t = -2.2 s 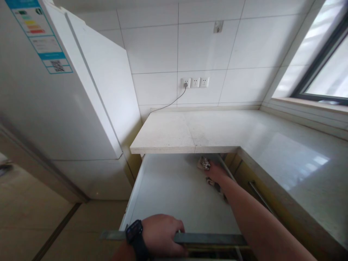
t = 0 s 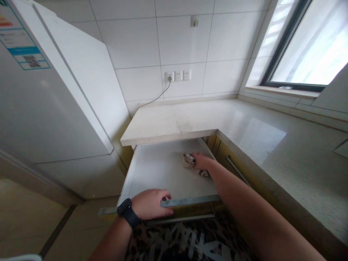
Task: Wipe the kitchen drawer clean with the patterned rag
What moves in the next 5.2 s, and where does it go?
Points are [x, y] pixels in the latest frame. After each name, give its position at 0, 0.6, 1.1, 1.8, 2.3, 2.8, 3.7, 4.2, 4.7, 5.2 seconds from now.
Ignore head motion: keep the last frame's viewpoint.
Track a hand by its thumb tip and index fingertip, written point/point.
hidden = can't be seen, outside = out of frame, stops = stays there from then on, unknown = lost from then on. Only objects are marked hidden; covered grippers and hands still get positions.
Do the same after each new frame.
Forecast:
patterned rag: [195, 163] [185, 174] [186, 189] [201, 178] [192, 164] [190, 166] [195, 161] [173, 169] [160, 164] [143, 183]
right hand: [193, 172]/[189, 158] [188, 184]/[177, 170] [197, 199]/[180, 188] [209, 181]/[199, 172] [191, 168]/[190, 159] [189, 170]/[187, 160] [191, 161]/[192, 153] [170, 174]/[163, 159] [157, 168]/[153, 157] [145, 189]/[136, 178]

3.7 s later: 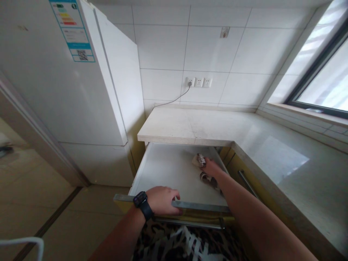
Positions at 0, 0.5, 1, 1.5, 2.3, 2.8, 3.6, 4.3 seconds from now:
patterned rag: [206, 169] [183, 173] [170, 165] [153, 180] [157, 178] [187, 164] [190, 164] [179, 166]
right hand: [201, 169]/[203, 161] [179, 176]/[174, 161] [167, 169]/[164, 157] [154, 186]/[147, 174] [157, 180]/[151, 172] [182, 163]/[181, 156] [187, 164]/[186, 155] [176, 169]/[173, 158]

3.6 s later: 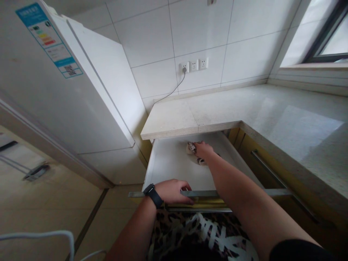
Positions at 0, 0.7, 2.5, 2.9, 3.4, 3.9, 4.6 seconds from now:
patterned rag: [197, 153] [187, 157] [176, 143] [169, 154] [175, 144] [172, 153] [169, 171]
left hand: [195, 206]/[191, 193] [194, 205]/[191, 192] [146, 134]/[145, 134] [148, 135]/[145, 135] unknown
right hand: [194, 154]/[192, 145] [184, 160]/[179, 151] [171, 140]/[171, 136] [163, 159]/[160, 150] [167, 140]/[168, 138] [169, 157]/[164, 149] [169, 178]/[160, 169]

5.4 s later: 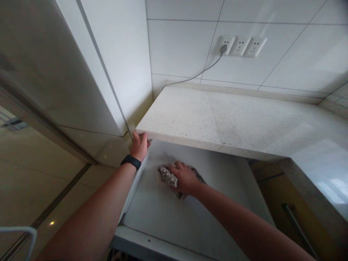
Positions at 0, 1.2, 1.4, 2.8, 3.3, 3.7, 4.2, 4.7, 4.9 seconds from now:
patterned rag: [177, 179] [178, 183] [195, 164] [174, 166] [174, 156] [174, 149] [184, 153] [176, 194] [186, 174]
right hand: [173, 188]/[168, 172] [174, 189]/[169, 174] [189, 167]/[189, 156] [167, 170]/[166, 157] unknown

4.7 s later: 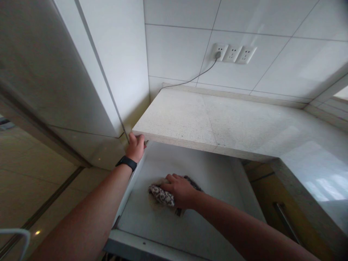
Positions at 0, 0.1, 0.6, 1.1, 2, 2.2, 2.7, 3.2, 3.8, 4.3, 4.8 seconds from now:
patterned rag: [172, 195] [182, 175] [175, 212] [186, 180] [189, 213] [174, 162] [199, 208] [170, 156] [218, 214] [221, 223] [206, 179]
right hand: [169, 205]/[161, 189] [179, 181]/[175, 167] [175, 222]/[165, 204] [181, 185]/[178, 170] [248, 198]/[234, 183] [247, 193]/[235, 180] [247, 196]/[234, 182] [249, 195]/[237, 182] [251, 196]/[238, 182] [247, 195]/[235, 182] [239, 195]/[230, 184]

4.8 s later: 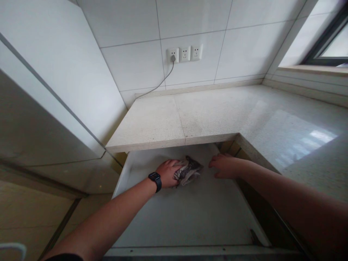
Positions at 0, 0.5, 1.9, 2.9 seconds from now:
patterned rag: [186, 171] [174, 165] [183, 170] [187, 184]
left hand: [183, 182]/[186, 166] [173, 176]/[176, 162] [176, 179]/[183, 165] [183, 194]/[187, 174]
right hand: [217, 176]/[209, 168] [210, 173]/[205, 166] [201, 174]/[201, 176] [187, 195]/[183, 167]

